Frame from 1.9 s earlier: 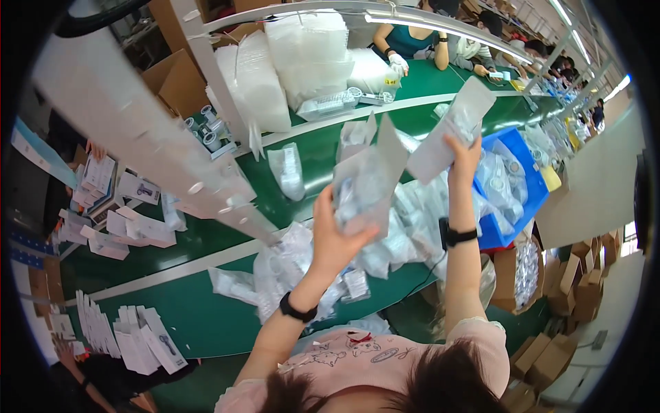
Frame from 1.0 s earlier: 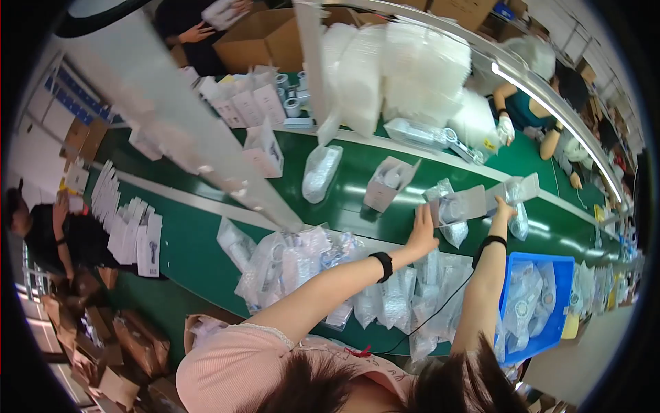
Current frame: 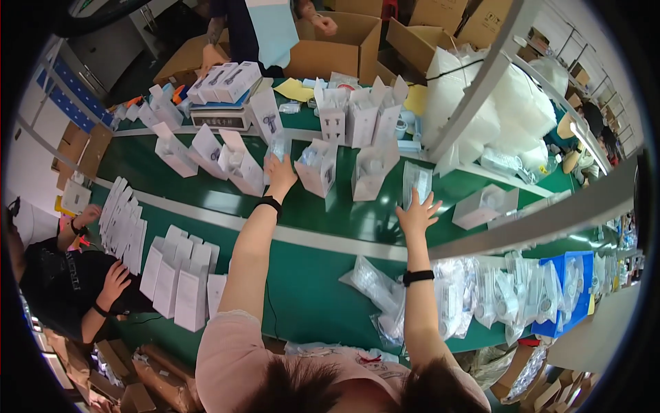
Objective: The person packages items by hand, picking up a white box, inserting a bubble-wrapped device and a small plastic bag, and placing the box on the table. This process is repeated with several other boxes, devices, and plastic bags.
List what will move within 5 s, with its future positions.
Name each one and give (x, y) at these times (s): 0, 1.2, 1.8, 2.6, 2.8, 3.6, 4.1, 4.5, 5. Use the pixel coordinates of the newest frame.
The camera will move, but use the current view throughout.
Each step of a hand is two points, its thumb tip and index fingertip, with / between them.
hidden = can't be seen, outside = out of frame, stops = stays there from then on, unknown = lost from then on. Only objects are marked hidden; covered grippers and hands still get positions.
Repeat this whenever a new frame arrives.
white product box: (217, 294) (217, 294) (274, 313) (266, 302) (252, 287) (297, 297) (312, 286) (316, 293) (336, 296)
bubble-wrapped device: (276, 152) (315, 296) (315, 296) (315, 296) (318, 292) (307, 277) (313, 284) (315, 287) hidden
bubble-wrapped device: (417, 186) (359, 303) (372, 309) stops
small plastic bag: hidden hidden hidden hidden hidden hidden hidden (465, 263) (333, 297)
left hand: (290, 173)/(286, 156) (287, 303)/(268, 279) (285, 324)/(282, 310) (272, 317)/(251, 273) (268, 308)/(242, 275) (316, 307)/(287, 289) (314, 301)/(288, 279) (310, 299)/(302, 292) (318, 283)/(312, 282)
right hand: (404, 212)/(417, 190) (367, 331)/(365, 313) (287, 302)/(301, 276) (293, 307)/(291, 269) (306, 282)/(319, 253) (314, 286)/(326, 268) (470, 258)/(475, 250) (476, 256)/(480, 248) (348, 306)/(344, 303)

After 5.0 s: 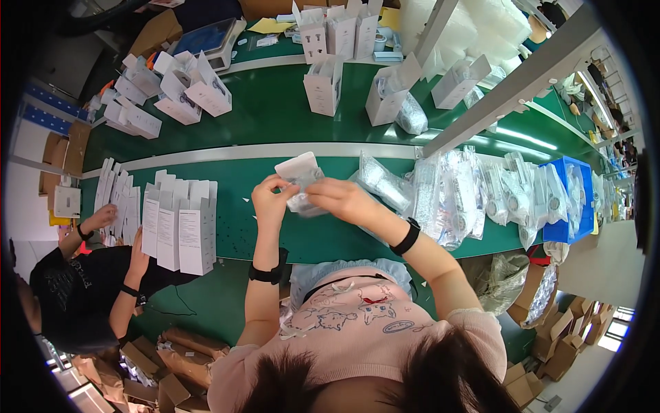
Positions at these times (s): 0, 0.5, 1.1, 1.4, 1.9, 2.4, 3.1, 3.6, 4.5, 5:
white product box: (304, 186) (321, 193) (537, 144) (512, 125) (497, 110) stops
white product box: hidden (206, 231) (232, 228) (301, 206) (333, 219) (353, 181) (376, 166) (362, 174) (347, 173) (403, 176)
bubble-wrapped device: (410, 114) (410, 114) (410, 114) (410, 114) (410, 114) (388, 102) (398, 173) (367, 180) hidden hidden
small plastic bag: (306, 194) (324, 198) hidden hidden hidden hidden hidden hidden hidden hidden
small plastic bag: hidden hidden hidden hidden hidden hidden hidden (434, 186) (335, 186) (378, 190)
left hand: (295, 188)/(288, 188) (305, 194)/(298, 195) (231, 224)/(218, 198) (307, 212)/(298, 188) (335, 223)/(315, 192) (351, 208)/(332, 173) (363, 194)/(333, 181) (344, 194)/(333, 181) (324, 180)/(318, 175) (256, 228)/(253, 202)
right hand: (326, 203)/(320, 199) (338, 214)/(336, 175) (526, 151)/(537, 155) (508, 145)/(518, 143) (404, 139)/(404, 126) (378, 112)/(398, 84) (384, 183)/(388, 167) (426, 182)/(422, 178) (347, 201)/(342, 185) (388, 214)/(389, 170)

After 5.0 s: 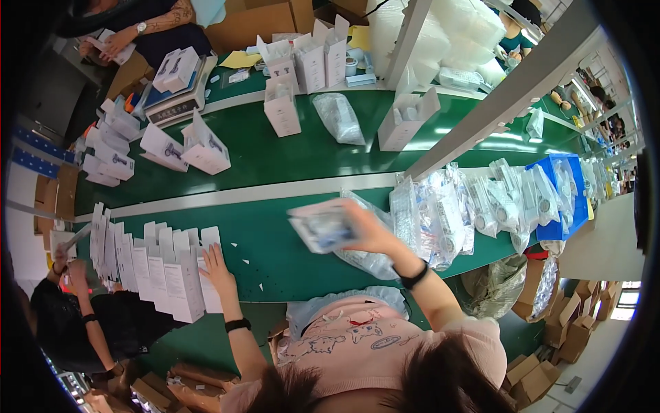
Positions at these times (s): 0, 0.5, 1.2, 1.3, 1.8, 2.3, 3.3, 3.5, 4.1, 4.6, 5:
white product box: (322, 225) (484, 120) (447, 114) stops
white product box: (211, 274) (302, 259) (292, 215) (297, 219) (294, 223) (306, 218) (320, 219) (325, 218) (334, 218) (486, 196) (490, 129)
white product box: hidden hidden hidden hidden hidden hidden (243, 278) (243, 278) (243, 278) (241, 276) (358, 239)
bubble-wrapped device: (339, 118) (339, 118) (309, 118) (312, 123) (320, 146) (330, 224) (330, 228) (332, 223) (340, 220) hidden hidden
small plastic bag: hidden hidden hidden hidden hidden hidden (476, 174) (447, 197) (342, 230) hidden hidden
left hand: (222, 270)/(215, 245) (306, 263)/(280, 233) (309, 236)/(276, 205) (314, 241)/(283, 211) (313, 233)/(272, 219) (334, 244)/(301, 223) (324, 235)/(316, 230) (320, 226)/(313, 223) (270, 244)/(252, 225) (229, 281)/(220, 250) (347, 250)/(342, 219)
right hand: (342, 251)/(338, 204) (482, 151)/(487, 143) (304, 128)/(314, 104) (306, 124)/(310, 98) (321, 158)/(348, 110) (335, 235)/(338, 208) (479, 171)/(480, 169) (454, 193)/(461, 187) (349, 239)/(350, 207) (479, 228)/(484, 198) (489, 140)/(499, 134)

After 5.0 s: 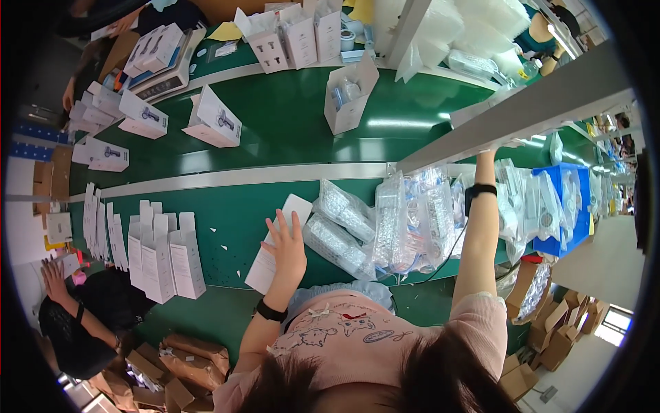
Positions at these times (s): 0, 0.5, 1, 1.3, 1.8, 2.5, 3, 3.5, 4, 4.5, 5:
white product box: (483, 109) (452, 130) stops
white product box: (276, 246) (282, 243) (291, 228) (290, 240) (295, 245) (287, 228) (291, 219) stops
bubble-wrapped device: (345, 211) (345, 211) (360, 190) (347, 214) (276, 206) (303, 232) (294, 218) (301, 213) (300, 212) hidden hidden
small plastic bag: hidden hidden hidden hidden hidden hidden (434, 185) (382, 231) (341, 227) (319, 224) (295, 221)
left hand: (288, 243)/(281, 211) (292, 243)/(278, 206) (304, 233)/(279, 205) (322, 238)/(293, 224) (311, 233)/(268, 209) (309, 245)/(267, 230) (306, 237)/(273, 219) (289, 222)/(285, 218) (285, 219)/(281, 215) (281, 206)/(277, 201) (221, 245)/(194, 227)
right hand: (484, 121)/(498, 115) (388, 214)/(390, 203) (368, 217)/(370, 186) (331, 228)/(339, 213) (295, 248)/(270, 205) (325, 242)/(314, 229) (434, 174)/(438, 168) (391, 212)/(376, 206) (331, 212)/(318, 211) (295, 234)/(286, 226) (307, 243)/(308, 204)

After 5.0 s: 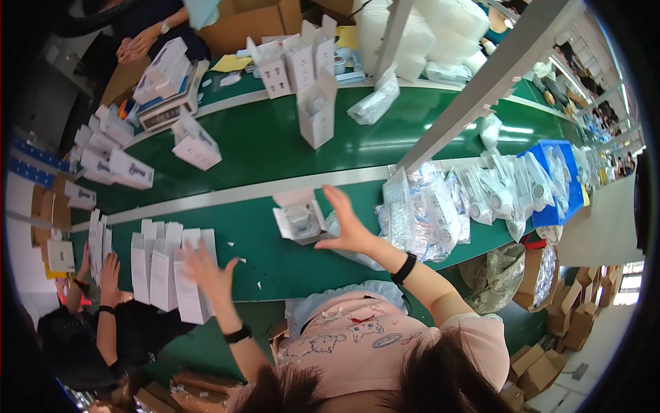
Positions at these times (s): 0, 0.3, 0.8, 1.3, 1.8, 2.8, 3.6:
white product box: (299, 217) (344, 208) (474, 106) (352, 96) stops
white product box: (193, 287) (201, 276) (311, 232) (320, 244) (309, 191) (309, 218) (321, 221)
bubble-wrapped device: (374, 101) (374, 101) (374, 101) (374, 101) (339, 106) (318, 221) (328, 225)
small plastic bag: (303, 221) (346, 215) hidden hidden hidden hidden hidden
left hand: (231, 258)/(204, 239) (204, 271)/(194, 248) (317, 248)/(311, 221) (323, 253)/(307, 226) (323, 227)/(294, 193) (333, 234)/(298, 228) (325, 238)/(312, 229)
right hand: (316, 243)/(314, 203) (357, 241)/(368, 186) (481, 129)/(488, 117) (443, 177)/(443, 171) (339, 116)/(328, 108) (319, 239)/(315, 219) (435, 168)/(439, 158)

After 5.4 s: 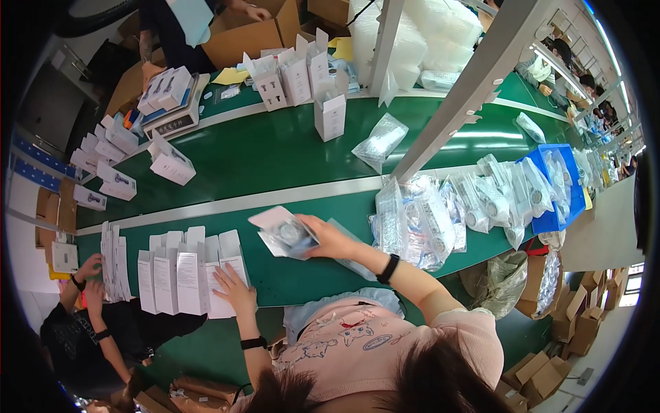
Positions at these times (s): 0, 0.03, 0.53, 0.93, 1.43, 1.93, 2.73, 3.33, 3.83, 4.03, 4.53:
white product box: (284, 232) (289, 233) (457, 131) (487, 112) (435, 97) stops
white product box: (233, 271) (234, 271) (303, 254) (301, 254) (295, 196) (294, 194) (273, 223) (291, 232) (292, 229) (289, 228) (293, 233)
bubble-wrapped device: (381, 141) (381, 141) (381, 141) (381, 141) (341, 147) (351, 139) (281, 228) (296, 240) hidden hidden hidden
small plastic bag: hidden hidden hidden hidden hidden hidden hidden (404, 208) (295, 255) (296, 257) (302, 247)
left hand: (250, 289)/(225, 266) (253, 287)/(228, 264) (304, 262)/(274, 248) (297, 258)/(280, 240) (304, 228)/(277, 196) (308, 222)/(277, 205) (294, 240)/(259, 232) (305, 250)/(290, 238) (286, 235)/(279, 236) stops
right hand: (305, 255)/(296, 215) (318, 256)/(308, 213) (480, 130)/(486, 123) (477, 124)/(491, 121) (351, 153)/(358, 135) (359, 130)/(380, 114) (385, 196)/(385, 188) (412, 196)/(411, 192) (306, 249)/(297, 242) (305, 254)/(301, 240) (314, 258)/(303, 256)

